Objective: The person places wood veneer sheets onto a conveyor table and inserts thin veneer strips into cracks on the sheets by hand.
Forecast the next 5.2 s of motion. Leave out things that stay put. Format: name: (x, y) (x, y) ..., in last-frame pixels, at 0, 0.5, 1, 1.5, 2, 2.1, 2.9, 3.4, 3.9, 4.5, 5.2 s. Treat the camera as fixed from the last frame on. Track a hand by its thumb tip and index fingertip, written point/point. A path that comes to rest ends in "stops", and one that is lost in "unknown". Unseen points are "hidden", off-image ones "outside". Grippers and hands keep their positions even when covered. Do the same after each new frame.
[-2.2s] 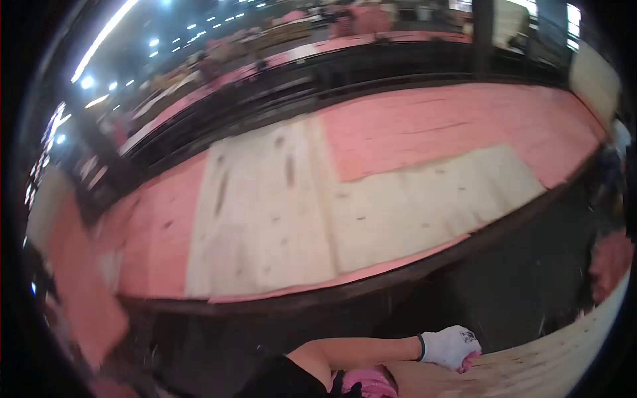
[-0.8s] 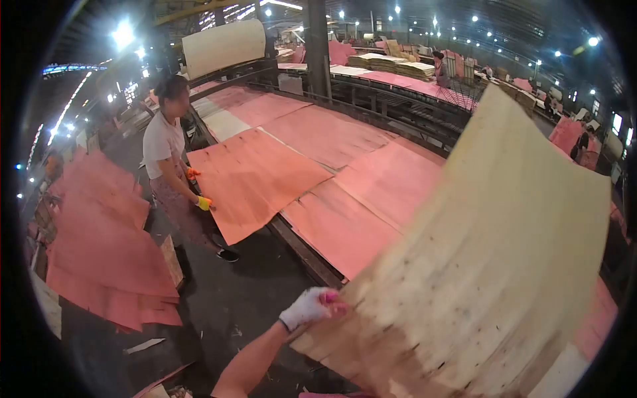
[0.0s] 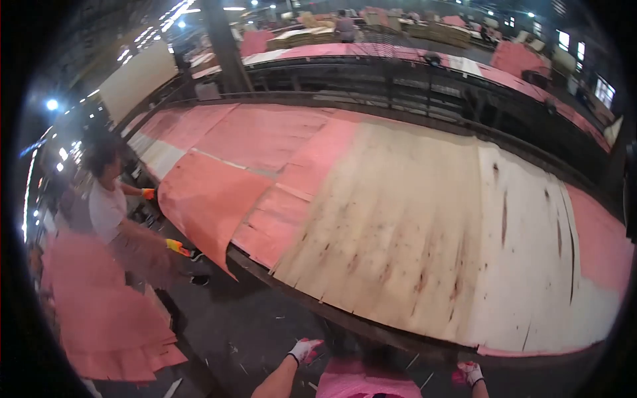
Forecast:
tan veneer sheet with brown knots: (393, 224) (393, 224) (410, 202) (389, 194) (390, 196) (391, 195) (397, 204) (391, 206) (390, 211) (391, 214) (376, 218)
left hand: (321, 340)/(315, 340) (310, 297)/(310, 300) (307, 275)/(312, 286) (290, 267)/(292, 266) (277, 260)/(281, 259) (289, 256)/(288, 256) (283, 259)/(288, 269) (278, 263)/(288, 270) (281, 269)/(282, 271) (332, 297)/(341, 281) (313, 303)/(313, 288)
right hand: (459, 367)/(462, 364) (467, 337)/(473, 334) (465, 321)/(479, 322) (461, 323)/(463, 322) (447, 316)/(445, 318) (448, 317)/(447, 320) (451, 304)/(453, 308) (448, 305)/(451, 309) (438, 299)/(440, 304) (424, 309)/(440, 305) (373, 369)/(384, 362)

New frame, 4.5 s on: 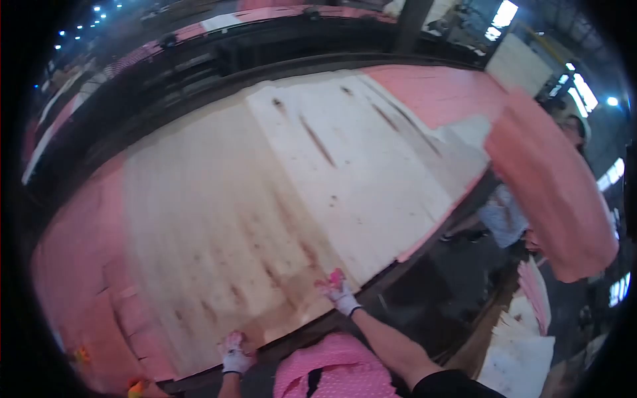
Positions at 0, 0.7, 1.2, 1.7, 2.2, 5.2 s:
pale split veneer sheet with gray stains: (518, 366) (518, 366) (518, 366) (518, 366) (518, 366) (541, 370)
left hand: (255, 356)/(243, 335) (251, 369)/(235, 357) outside outside outside (420, 346)/(417, 343)
right hand: (324, 289)/(331, 271) (350, 361)/(348, 349) (399, 396)/(397, 387) outside outside (516, 379)/(515, 378)

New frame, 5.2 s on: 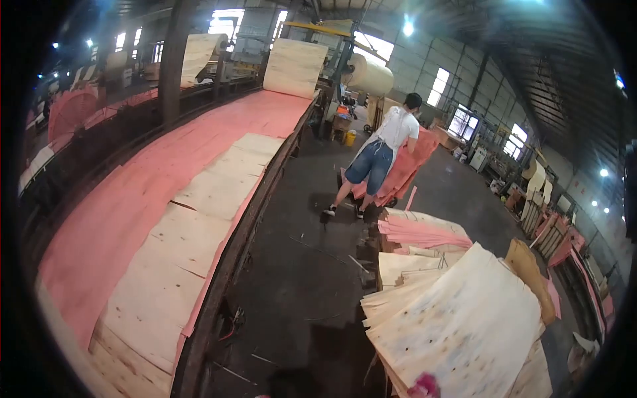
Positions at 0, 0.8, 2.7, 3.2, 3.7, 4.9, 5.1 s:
pale split veneer sheet with gray stains: (468, 328) (478, 320) outside hidden hidden hidden hidden
left hand: outside (377, 366)/(359, 343) unknown
right hand: (414, 387)/(423, 375) (456, 357)/(475, 348) outside unknown

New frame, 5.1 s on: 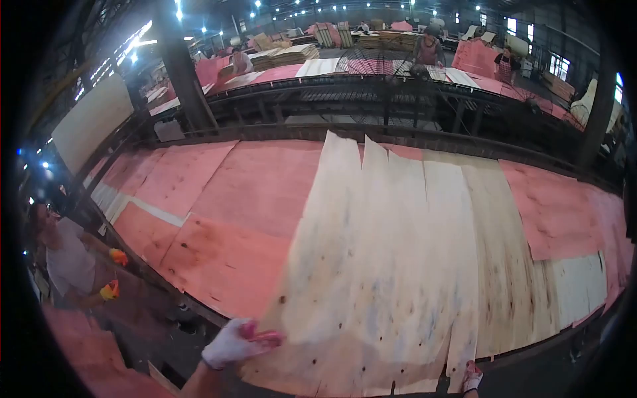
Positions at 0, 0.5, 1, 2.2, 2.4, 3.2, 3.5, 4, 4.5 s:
pale split veneer sheet with gray stains: (378, 264) (345, 221) (345, 214) (341, 198) (342, 202) (344, 216) (348, 218) (365, 230) (388, 227)
left hand: (261, 334)/(266, 326) (224, 292)/(224, 285) (224, 296)/(225, 289) (229, 296)/(230, 291) unknown
right hand: (470, 360)/(469, 362) (440, 338)/(439, 340) (437, 341)/(436, 344) (433, 335)/(432, 333) unknown

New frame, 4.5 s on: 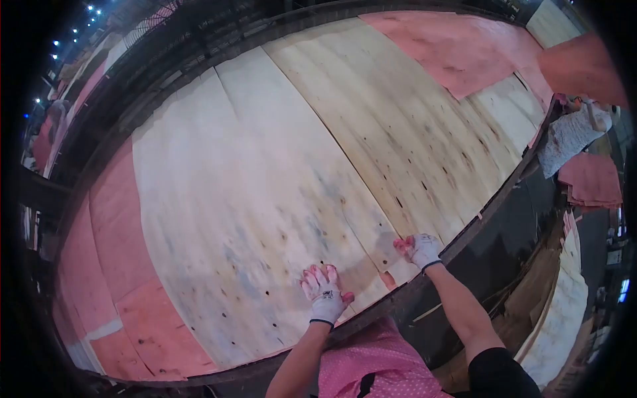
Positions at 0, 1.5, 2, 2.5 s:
pale split veneer sheet with gray stains: (254, 204) outside outside hidden

